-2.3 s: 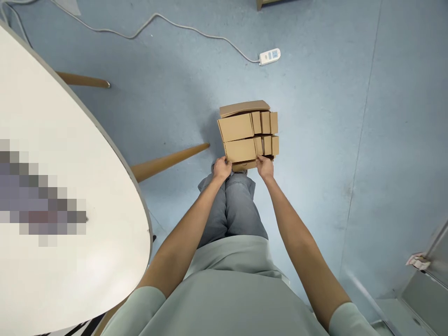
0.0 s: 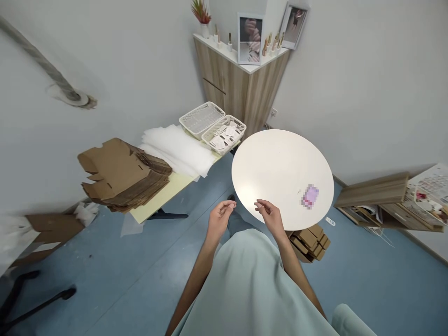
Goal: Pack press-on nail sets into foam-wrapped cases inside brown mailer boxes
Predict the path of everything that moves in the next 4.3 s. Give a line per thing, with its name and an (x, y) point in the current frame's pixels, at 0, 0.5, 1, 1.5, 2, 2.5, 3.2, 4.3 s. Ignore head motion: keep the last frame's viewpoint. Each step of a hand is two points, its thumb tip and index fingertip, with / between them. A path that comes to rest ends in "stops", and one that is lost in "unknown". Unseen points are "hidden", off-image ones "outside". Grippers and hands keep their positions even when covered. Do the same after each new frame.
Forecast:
press-on nail set on white card: hidden hidden hidden hidden (215, 128) (239, 139) (253, 138) (244, 137)
left hand: (232, 203)/(235, 203) (212, 156)/(211, 162) (204, 142)/(206, 144) (210, 144)/(211, 147) (215, 122)/(215, 129) (238, 132)/(236, 140) (253, 141)/(254, 143) (237, 131)/(249, 144)
right hand: (258, 203)/(255, 201) (241, 158)/(239, 160) (238, 148)/(237, 151) (232, 149)/(234, 154) (228, 141)/(230, 147) (246, 135)/(245, 144) (255, 131)/(254, 140) (253, 130)/(251, 140)

